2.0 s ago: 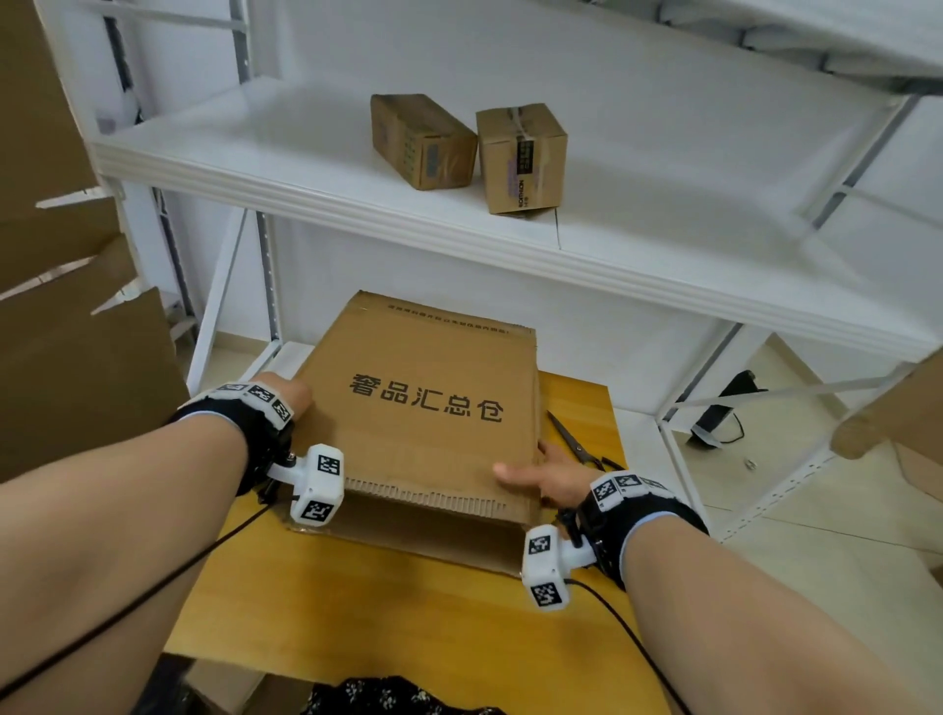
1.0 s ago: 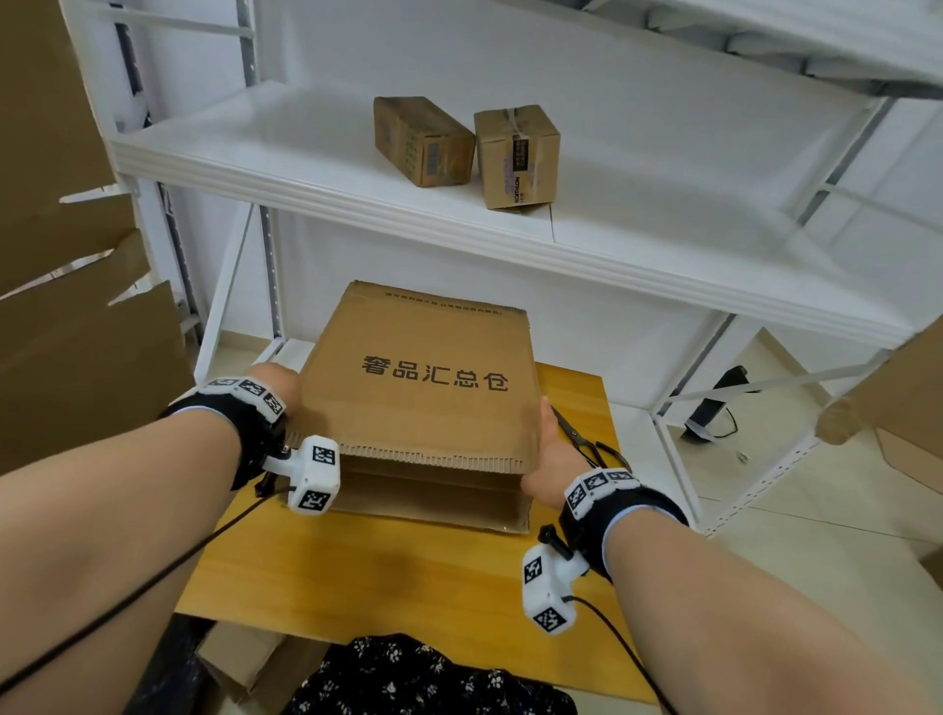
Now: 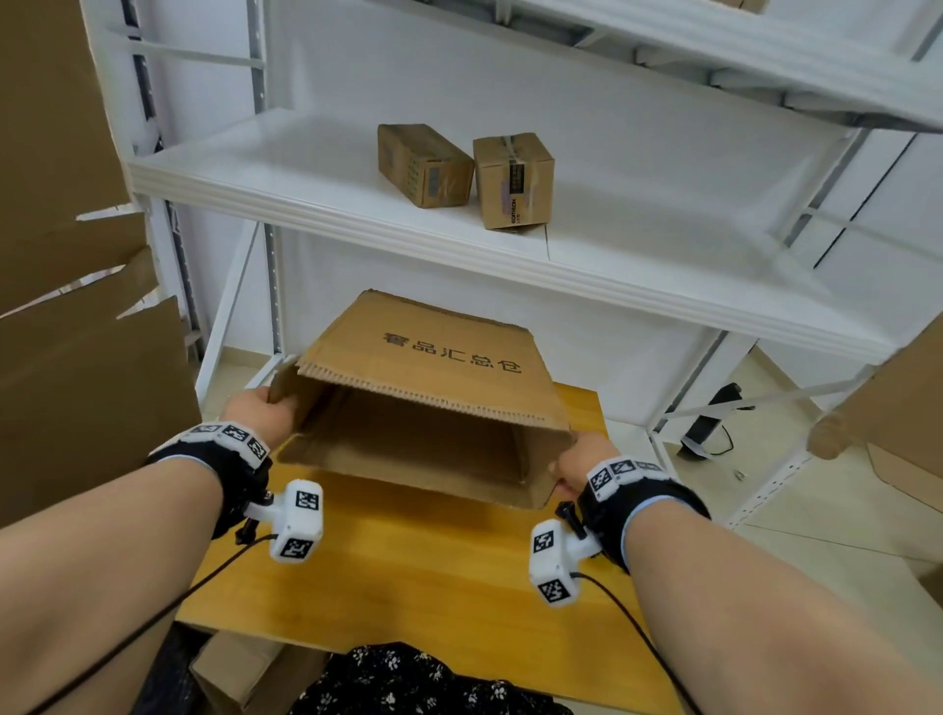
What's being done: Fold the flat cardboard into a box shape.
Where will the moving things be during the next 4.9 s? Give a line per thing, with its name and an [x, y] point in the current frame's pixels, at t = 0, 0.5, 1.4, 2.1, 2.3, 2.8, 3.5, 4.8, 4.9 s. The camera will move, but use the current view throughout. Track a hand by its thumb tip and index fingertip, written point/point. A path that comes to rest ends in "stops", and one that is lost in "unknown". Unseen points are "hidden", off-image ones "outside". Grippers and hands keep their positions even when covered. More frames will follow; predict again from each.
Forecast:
large brown cardboard box with Chinese print: [430, 395] [442, 324] [441, 341] [446, 348] [444, 344] [441, 342] [436, 347] [430, 362] [431, 362]
left hand: [294, 400]/[291, 412] [296, 306]/[297, 300] [289, 206]/[301, 204] [391, 208]/[380, 229] [372, 170]/[366, 215] [337, 148]/[347, 200] [328, 249]/[306, 202] [400, 336]/[403, 266] [396, 334]/[404, 264]
right hand: [556, 470]/[554, 472] [604, 367]/[593, 352] [616, 264]/[622, 275] [619, 257]/[620, 274] [632, 229]/[612, 283] [566, 265]/[568, 288] [555, 287]/[597, 289] [452, 320]/[470, 251] [449, 323]/[466, 257]

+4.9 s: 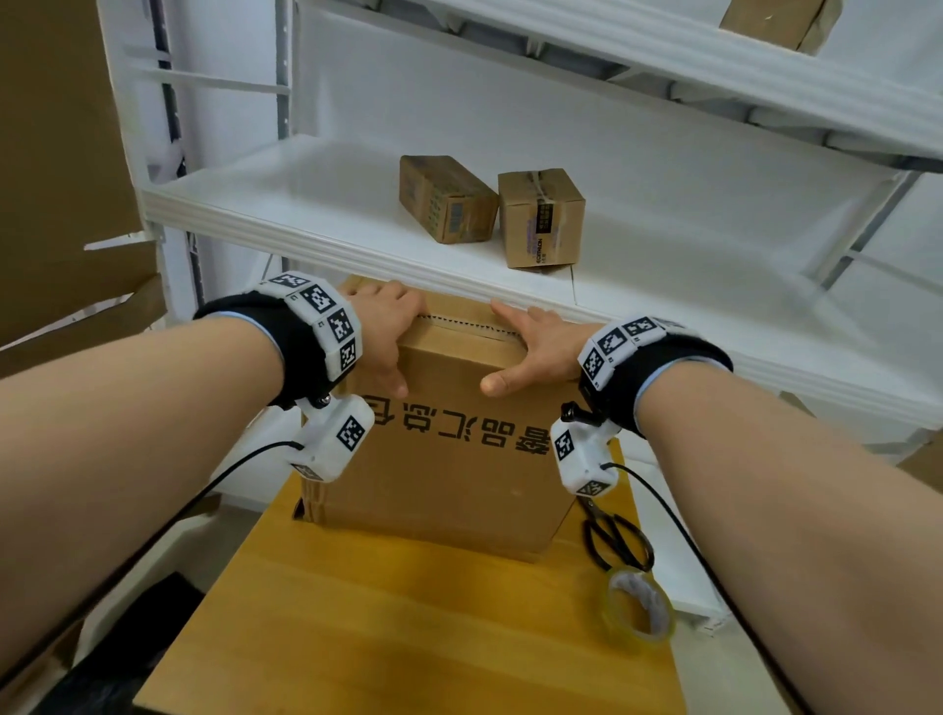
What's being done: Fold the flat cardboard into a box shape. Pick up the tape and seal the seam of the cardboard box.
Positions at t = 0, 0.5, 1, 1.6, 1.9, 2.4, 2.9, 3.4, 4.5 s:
large brown cardboard box with Chinese print: [446, 425] [442, 423] [460, 433] [477, 377] [489, 371] [491, 413] [480, 410] [446, 385] [504, 432]
left hand: [410, 391]/[422, 312] [413, 383]/[422, 309] [359, 217]/[336, 224] [299, 307]/[296, 353] [341, 321]/[334, 349] [331, 403]/[327, 404] [338, 416]/[322, 423] [280, 386]/[277, 386] [345, 389]/[355, 397]
right hand: [470, 390]/[490, 305] [478, 396]/[484, 304] [484, 392]/[486, 308] [538, 346]/[556, 267] [560, 348]/[578, 269] [547, 391]/[562, 307] [537, 397]/[540, 309] [508, 371]/[511, 289] [577, 389]/[573, 350]

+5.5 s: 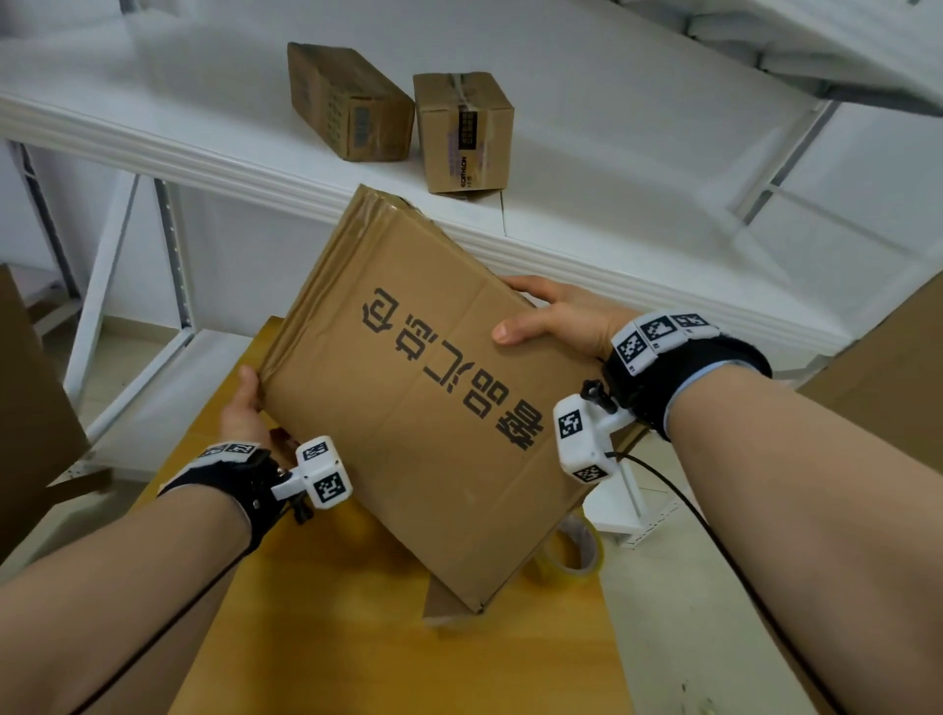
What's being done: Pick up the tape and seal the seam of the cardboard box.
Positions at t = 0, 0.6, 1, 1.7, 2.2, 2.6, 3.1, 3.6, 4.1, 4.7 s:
large brown cardboard box with Chinese print: [435, 395] [357, 404] [349, 422] [366, 445] [379, 430] [378, 430] [384, 429] [380, 430] [383, 434] [403, 438]
left hand: [253, 354]/[288, 384] [223, 492]/[210, 491] [164, 439]/[197, 446] [351, 281]/[344, 247] [374, 334]/[387, 300] [414, 345]/[392, 295] [409, 344]/[378, 289] [416, 345]/[396, 293] [407, 342]/[409, 298] [460, 450]/[441, 316]
right hand: [497, 336]/[498, 281] [408, 407]/[398, 304] [390, 431]/[378, 323] [389, 438]/[395, 309] [446, 362]/[464, 314] [436, 355]/[467, 318] [432, 341]/[458, 319] [450, 348]/[463, 319] [457, 340]/[468, 325] [455, 337]/[457, 321]

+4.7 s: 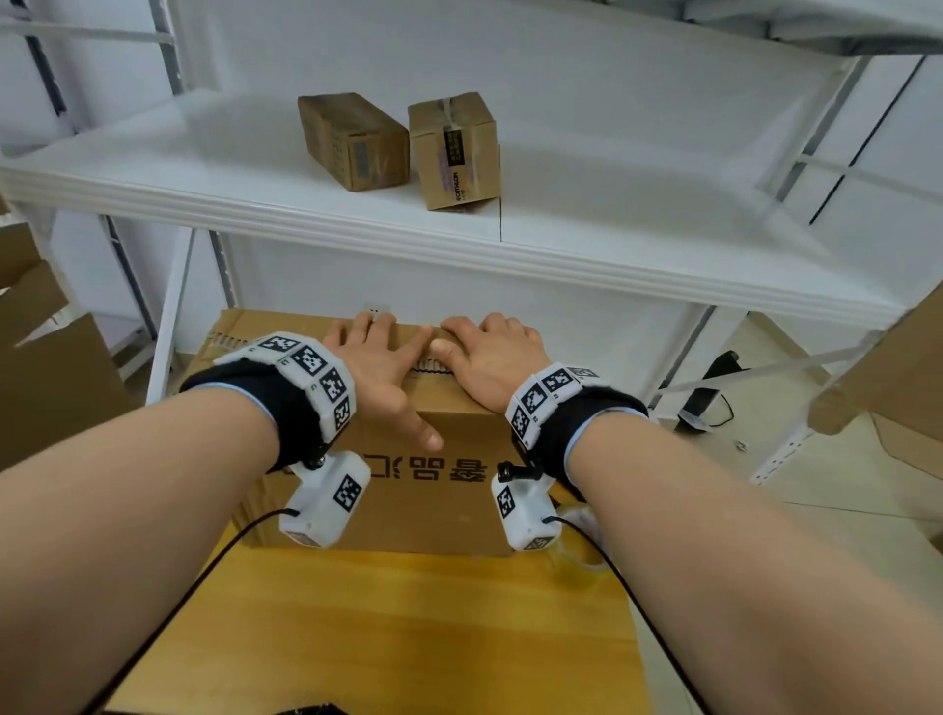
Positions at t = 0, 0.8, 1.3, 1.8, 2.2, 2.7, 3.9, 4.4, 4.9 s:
large brown cardboard box with Chinese print: [395, 435] [391, 433] [379, 434] [377, 431] [365, 438] [365, 437] [375, 439] stops
roll of yellowish clear tape: [581, 544] [581, 544] [561, 542] [539, 271] [396, 275] [386, 274] [307, 285] [313, 282] [327, 276]
left hand: [443, 443]/[429, 321] [436, 436]/[430, 324] [434, 441]/[430, 325] [434, 445]/[432, 324] [411, 426]/[401, 327] [336, 344]/[306, 299] [332, 264]/[341, 245] [319, 242]/[317, 238] [278, 245]/[275, 242]
right hand: [438, 339]/[447, 325] [607, 445]/[610, 453] [580, 546]/[588, 528] [550, 281]/[553, 283] [417, 294]/[410, 290] [370, 314]/[404, 290] [347, 336]/[345, 296] [338, 312]/[371, 265] [384, 285]/[383, 293]

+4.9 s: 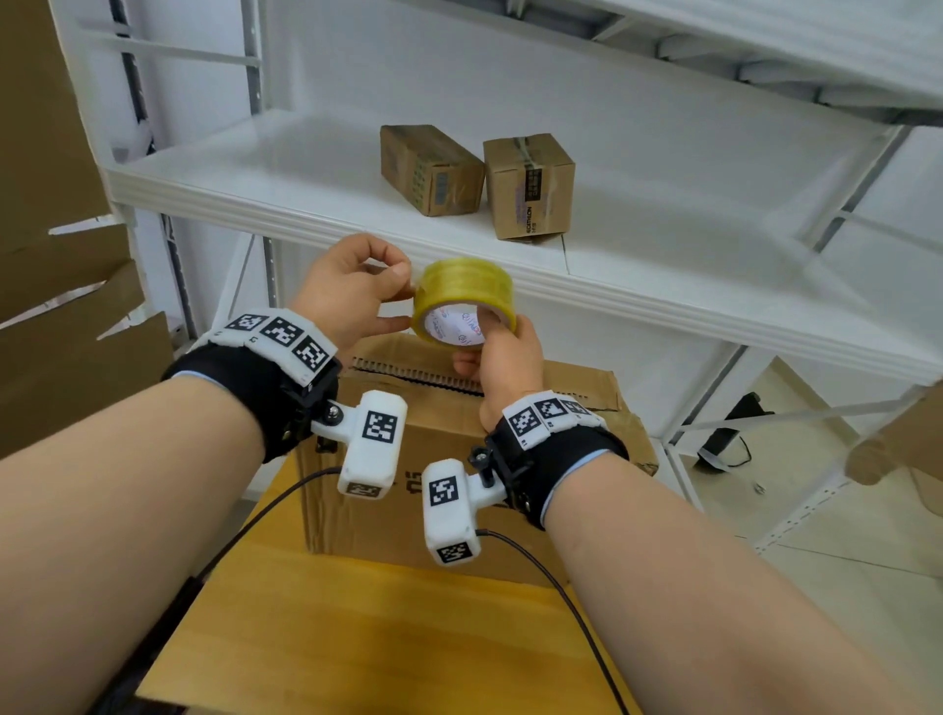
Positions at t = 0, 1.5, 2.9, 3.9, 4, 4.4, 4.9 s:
roll of yellowish clear tape: [464, 302] [462, 311] [404, 299] [382, 295] [380, 299] [392, 297] [388, 309]
left hand: [406, 269]/[406, 266] [387, 283]/[383, 296] [320, 305]/[321, 301] [313, 319]/[315, 320] [311, 319]/[312, 320] [307, 305]/[306, 300] [282, 322]/[290, 316]
right hand: [486, 311]/[483, 318] [485, 322]/[489, 317] [420, 281]/[416, 304] [390, 284]/[400, 286] [387, 302]/[397, 291] [402, 313]/[403, 305] [383, 293]/[409, 303]

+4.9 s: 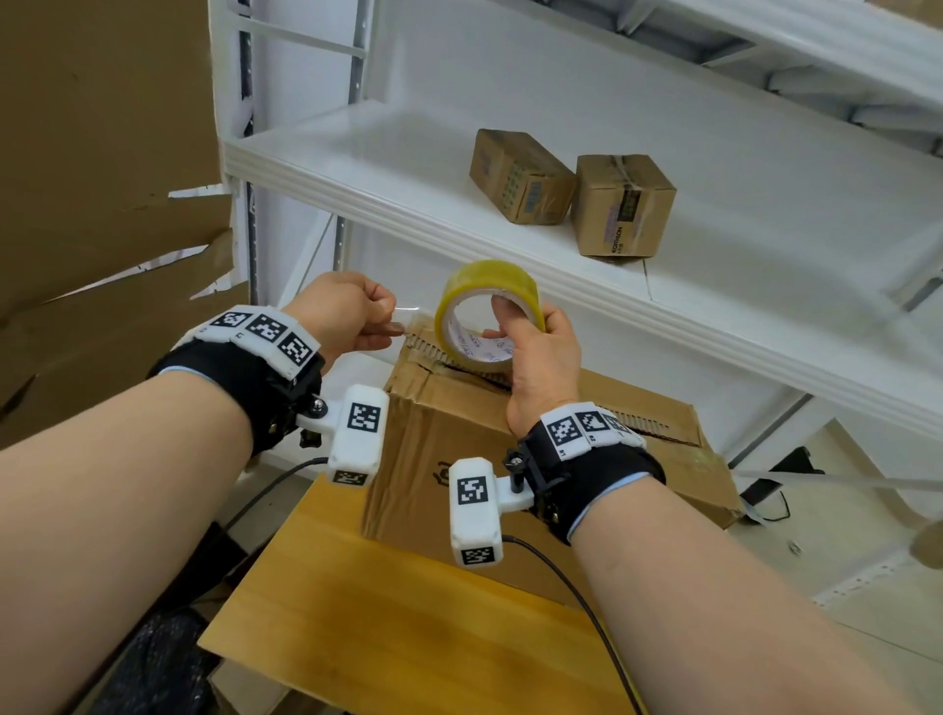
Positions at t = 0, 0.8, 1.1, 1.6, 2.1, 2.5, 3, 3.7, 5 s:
left hand: [384, 312]/[395, 308] [402, 314]/[410, 310] [388, 306]/[397, 301] [360, 340]/[372, 331] [374, 348]/[380, 342] [384, 357]/[388, 356] [387, 366]/[388, 363] [387, 403]/[391, 396] [437, 348]/[429, 310]
right hand: [488, 298]/[510, 311] [492, 302]/[489, 308] [502, 290]/[499, 310] [497, 294]/[511, 297] [500, 300]/[516, 291] [499, 304]/[515, 291] [487, 304]/[506, 287] [491, 301]/[506, 291] [492, 306]/[507, 297]

